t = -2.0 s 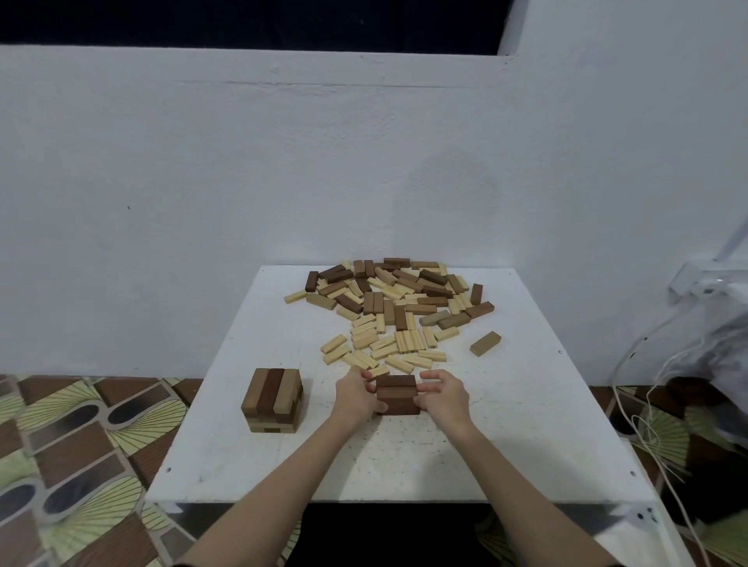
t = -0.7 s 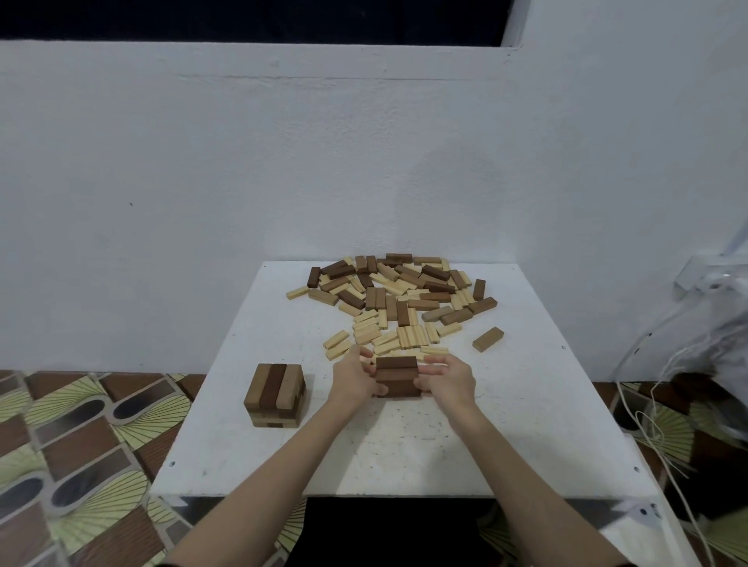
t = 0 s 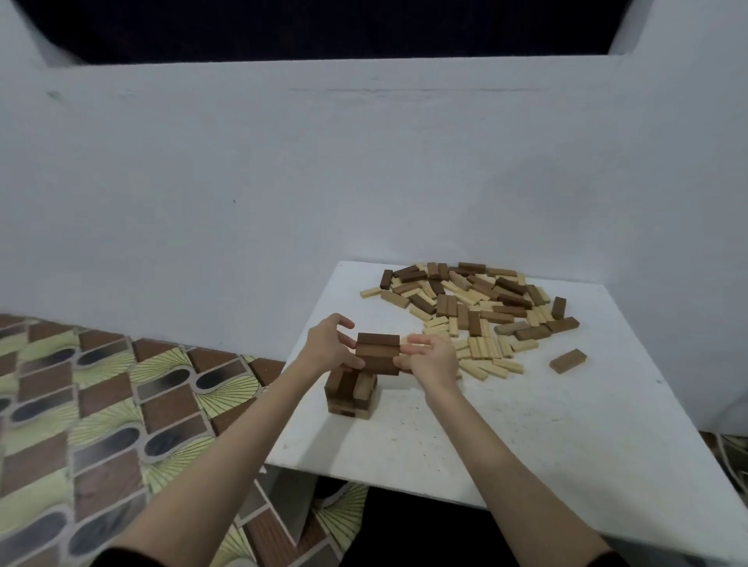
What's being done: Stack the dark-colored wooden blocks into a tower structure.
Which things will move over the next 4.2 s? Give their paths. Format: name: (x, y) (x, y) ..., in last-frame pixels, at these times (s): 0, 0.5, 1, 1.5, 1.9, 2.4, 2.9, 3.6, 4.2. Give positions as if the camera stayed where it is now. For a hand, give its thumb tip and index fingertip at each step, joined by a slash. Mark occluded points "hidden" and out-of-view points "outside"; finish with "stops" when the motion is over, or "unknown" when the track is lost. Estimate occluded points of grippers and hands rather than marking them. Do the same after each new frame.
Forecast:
row of three dark brown wooden blocks: (378, 353) (348, 369) (347, 371) (350, 370) (351, 371) (352, 370) (353, 371) (347, 373) (347, 373)
left hand: (365, 365)/(354, 330) (328, 385)/(328, 346) (329, 370)/(322, 332) (338, 403)/(352, 331) (340, 403)/(355, 342) (339, 401)/(355, 340) (344, 402)/(358, 340) (380, 375)/(373, 334) (492, 371)/(491, 370)
right hand: (396, 361)/(408, 342) (363, 378)/(379, 359) (367, 369)/(385, 348) (354, 407)/(364, 325) (353, 407)/(360, 323) (354, 406)/(362, 323) (350, 410)/(361, 322) (388, 404)/(395, 323) (535, 386)/(527, 372)

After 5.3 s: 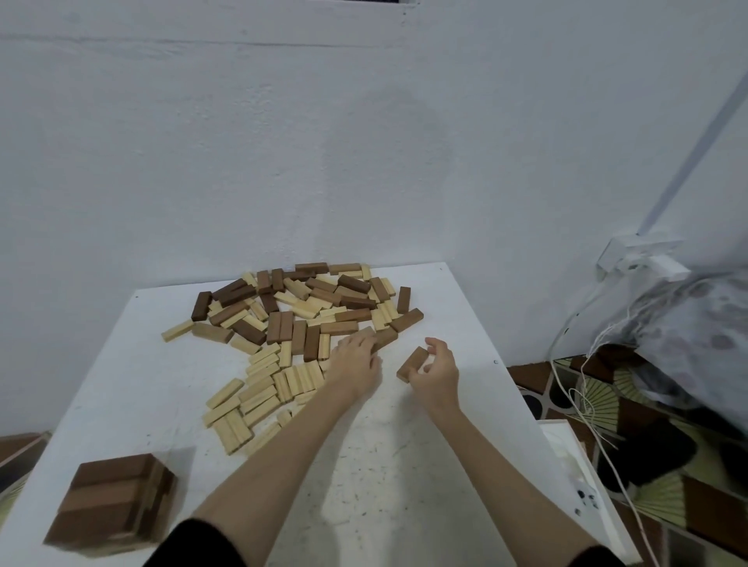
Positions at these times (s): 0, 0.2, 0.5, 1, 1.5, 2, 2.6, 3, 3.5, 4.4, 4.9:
row of three mixed brown wooden blocks: (395, 351) (392, 355) (388, 358) (393, 384) (359, 439) (357, 441) (346, 443) (327, 445) stops
left hand: (375, 353)/(377, 336) (384, 359)/(383, 345) (361, 347)/(360, 329) (375, 375)/(370, 372) (316, 423)/(324, 407) (360, 482)/(341, 397) (350, 479)/(335, 397) (332, 481)/(317, 394) stops
right hand: (412, 368)/(424, 341) (413, 369)/(428, 339) (398, 369)/(419, 345) (423, 384)/(426, 364) (401, 431)/(390, 405) (356, 486)/(362, 380) (351, 479)/(344, 382) (331, 487)/(326, 385) (329, 487)/(323, 383) stops

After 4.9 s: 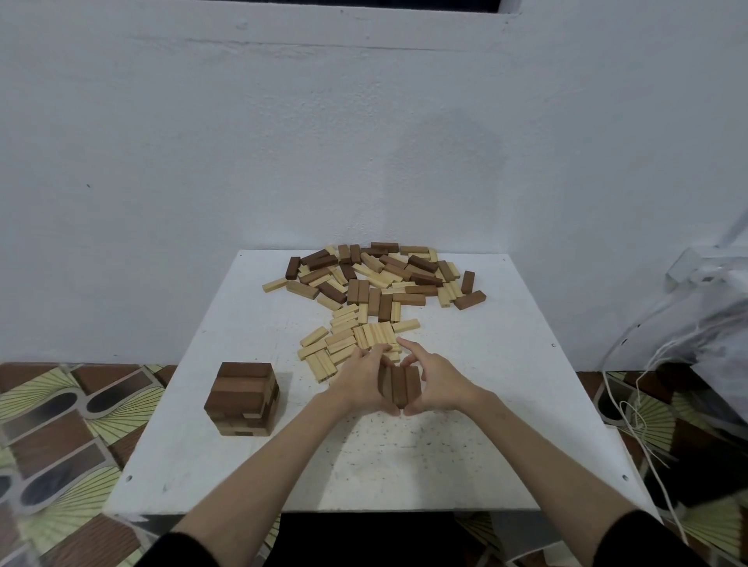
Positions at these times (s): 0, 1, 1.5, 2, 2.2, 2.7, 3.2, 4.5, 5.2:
row of three mixed brown wooden blocks: (400, 385) (363, 349) (270, 361) (232, 381) (231, 381) (233, 383) (236, 384) stops
left hand: (403, 411)/(391, 345) (363, 376)/(358, 302) (265, 394)/(270, 316) (223, 411)/(232, 334) (225, 412)/(232, 336) (222, 423)/(234, 330) (227, 422)/(237, 335) (199, 318)/(196, 370) (224, 396)/(218, 329)
right hand: (398, 414)/(396, 337) (357, 377)/(366, 290) (260, 393)/(273, 299) (220, 412)/(235, 315) (221, 413)/(234, 318) (229, 423)/(244, 317) (241, 424)/(253, 323) (266, 320)/(299, 354) (233, 407)/(288, 328)

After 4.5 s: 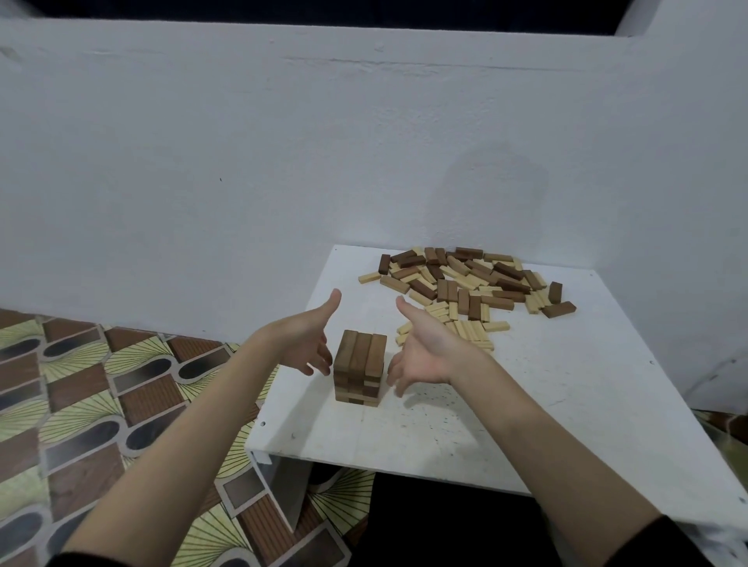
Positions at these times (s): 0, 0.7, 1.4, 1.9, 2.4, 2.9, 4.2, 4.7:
left hand: (342, 291)/(321, 339) (358, 361)/(344, 305) (359, 387)/(367, 312) (358, 388)/(364, 309) (359, 386)/(363, 307) (361, 384)/(361, 306) (469, 314)/(469, 313) (503, 309)/(501, 280)
right hand: (398, 299)/(411, 336) (367, 370)/(404, 311) (364, 388)/(375, 296) (364, 388)/(374, 295) (361, 384)/(369, 292) (358, 381)/(365, 288) (507, 334)/(499, 326) (554, 325)/(556, 297)

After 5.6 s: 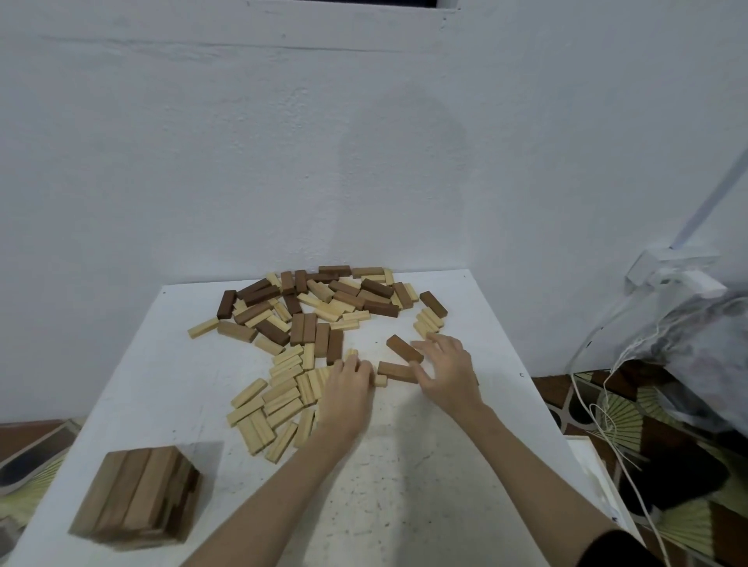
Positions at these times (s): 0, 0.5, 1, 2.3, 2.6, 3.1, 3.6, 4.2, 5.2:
row of three medium brown wooden blocks: (409, 361) (417, 367) (426, 385) (368, 424) stops
left hand: (370, 373)/(370, 364) (405, 373)/(410, 339) (403, 389)/(413, 365) (358, 448)/(338, 402) (356, 443)/(336, 402) (359, 442)/(338, 402) (356, 438)/(337, 402) stops
right hand: (413, 366)/(412, 351) (454, 370)/(468, 344) (414, 399)/(429, 345) (393, 435)/(401, 392) (390, 428)/(398, 389) (397, 426)/(398, 392) stops

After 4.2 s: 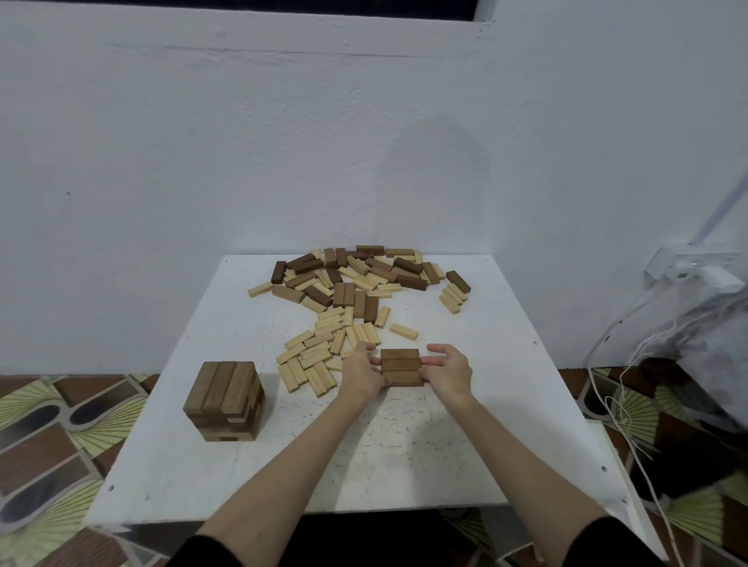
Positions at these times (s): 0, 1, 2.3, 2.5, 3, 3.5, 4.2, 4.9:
row of three medium brown wooden blocks: (401, 367) (401, 367) (324, 325) (280, 334) (223, 369) (212, 382) stops
left hand: (391, 378)/(374, 350) (390, 376)/(374, 351) (308, 343)/(300, 306) (261, 354)/(247, 313) (204, 390)/(190, 344) (188, 409)/(180, 359) (189, 407)/(185, 360) (199, 390)/(196, 318)
right hand: (425, 372)/(427, 349) (422, 373)/(427, 350) (345, 330)/(358, 308) (303, 338)/(317, 317) (249, 376)/(266, 351) (239, 387)/(257, 363) (242, 386)/(261, 363) (271, 352)/(263, 318)

